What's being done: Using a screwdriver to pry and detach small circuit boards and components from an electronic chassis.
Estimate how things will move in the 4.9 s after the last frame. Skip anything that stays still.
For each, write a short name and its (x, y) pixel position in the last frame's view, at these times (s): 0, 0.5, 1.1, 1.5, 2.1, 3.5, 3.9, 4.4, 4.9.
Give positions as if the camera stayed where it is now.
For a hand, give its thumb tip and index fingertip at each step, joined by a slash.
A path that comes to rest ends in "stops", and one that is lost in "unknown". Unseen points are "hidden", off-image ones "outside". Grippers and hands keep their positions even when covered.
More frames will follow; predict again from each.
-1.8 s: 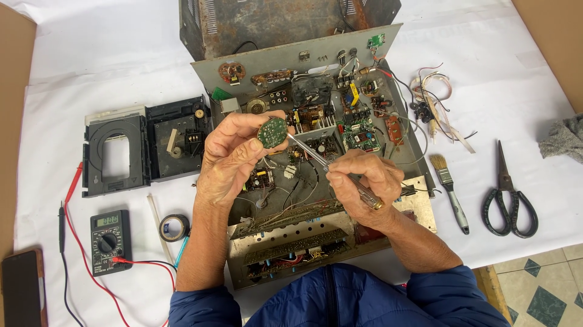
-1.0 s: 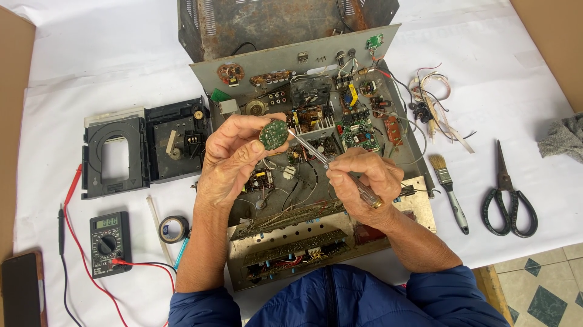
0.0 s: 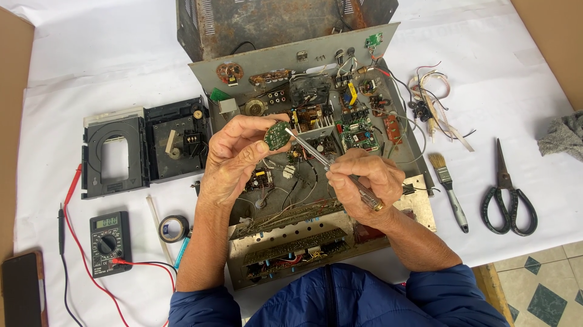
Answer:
clear-handled screwdriver: (334, 169) (331, 171) (332, 167) (330, 171) (328, 171) (322, 177) (322, 178) (324, 173) (331, 160)
small round circuit board: (278, 135) (281, 135) (283, 136) (282, 135) (285, 136) (285, 133) (283, 132) (280, 130) (274, 122)
left hand: (275, 148)/(267, 109) (269, 142)/(272, 113) (272, 146)/(278, 119) (273, 149)/(281, 123) (275, 142)/(286, 119) (278, 151)/(279, 118) (278, 151)/(274, 114) (267, 143)/(279, 114) (272, 131)/(271, 114)
right hand: (335, 171)/(338, 168) (328, 173)/(332, 170) (331, 171)/(334, 166) (328, 174)/(332, 168) (328, 176)/(330, 171) (322, 181)/(322, 177) (319, 181)/(320, 177) (319, 175)/(324, 171) (334, 161)/(336, 160)

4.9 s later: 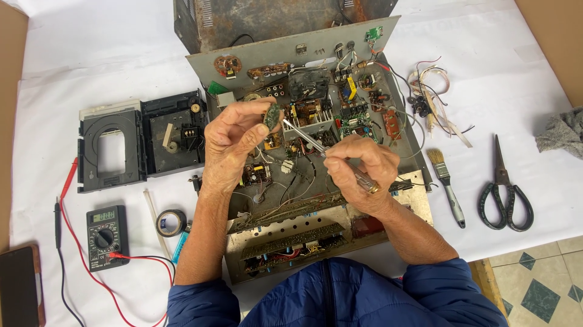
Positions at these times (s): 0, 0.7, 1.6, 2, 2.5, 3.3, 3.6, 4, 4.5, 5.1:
clear-handled screwdriver: (330, 155) (348, 152) (346, 154) (343, 155) (336, 158) (351, 154) (349, 156) stops
left hand: (270, 126)/(269, 108) (262, 111)/(266, 98) (253, 109)/(259, 96) (254, 109)/(259, 98) (256, 109)/(261, 97) (259, 110)/(259, 104) (259, 109)/(260, 103) (255, 112)/(262, 103) (253, 109)/(256, 102) (249, 112)/(254, 103)
right hand: (333, 156)/(335, 155) (350, 155)/(353, 154) (350, 155)/(351, 155) (344, 157)/(347, 156) (335, 161)/(341, 160) (355, 158)/(355, 155) (354, 160)/(353, 157) (354, 160)/(354, 158) (354, 160)/(355, 158) (349, 162)/(350, 159)

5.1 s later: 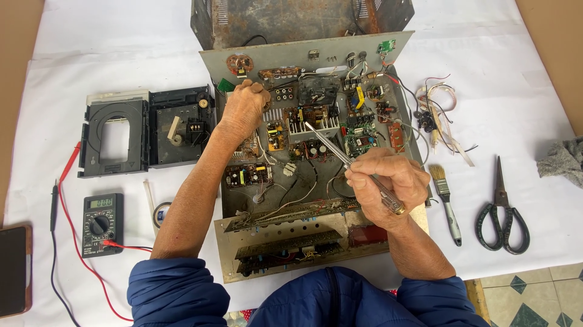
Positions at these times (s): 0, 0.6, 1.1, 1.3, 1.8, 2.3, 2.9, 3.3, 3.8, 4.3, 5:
clear-handled screwdriver: (353, 168) (354, 169) (387, 161) (415, 161) (423, 158) (415, 159) (410, 156) (413, 157) (428, 160) (460, 166) (462, 167)
left hand: (256, 112)/(263, 104) (262, 110)/(266, 104) (273, 101)/(274, 95) (283, 101)/(284, 89) (309, 99)/(310, 68) (304, 95)/(304, 79) (303, 94)/(299, 80) (306, 95)/(300, 76) (339, 90)/(333, 76) (356, 103)/(364, 94) (352, 108)/(367, 90)
right hand: (356, 172)/(357, 169) (356, 173)/(356, 169) (400, 171)/(401, 167) (429, 173)/(429, 165) (441, 171)/(437, 158) (431, 170)/(431, 159) (424, 169)/(421, 161) (426, 173)/(424, 163) (447, 176)/(442, 164) (484, 180)/(479, 173) (488, 182)/(483, 174)

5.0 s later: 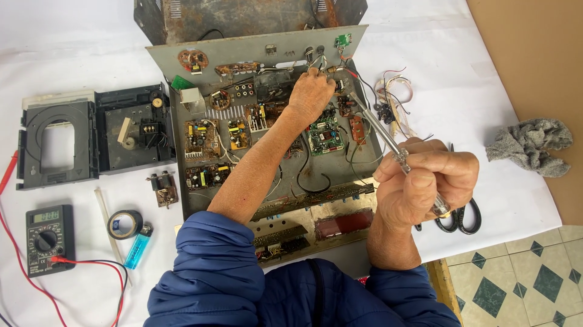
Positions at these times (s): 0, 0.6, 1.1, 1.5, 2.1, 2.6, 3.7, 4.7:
clear-handled screwdriver: (400, 156) (407, 152) (391, 157) (349, 147) (307, 150) (296, 139) (303, 146) (301, 153)
left hand: (314, 102)/(327, 83) (307, 81)/(316, 68) (233, 138)/(224, 119) (171, 135)/(170, 125) (184, 160)/(183, 151) (195, 163)/(191, 151) (198, 193)/(192, 174) (193, 192)/(193, 177)
right hand: (422, 170)/(419, 162) (429, 165)/(427, 157) (416, 169)/(411, 159) (363, 158)/(360, 146) (317, 148)/(323, 151) (303, 143)/(311, 136) (309, 147)/(316, 143) (305, 159)/(315, 149)

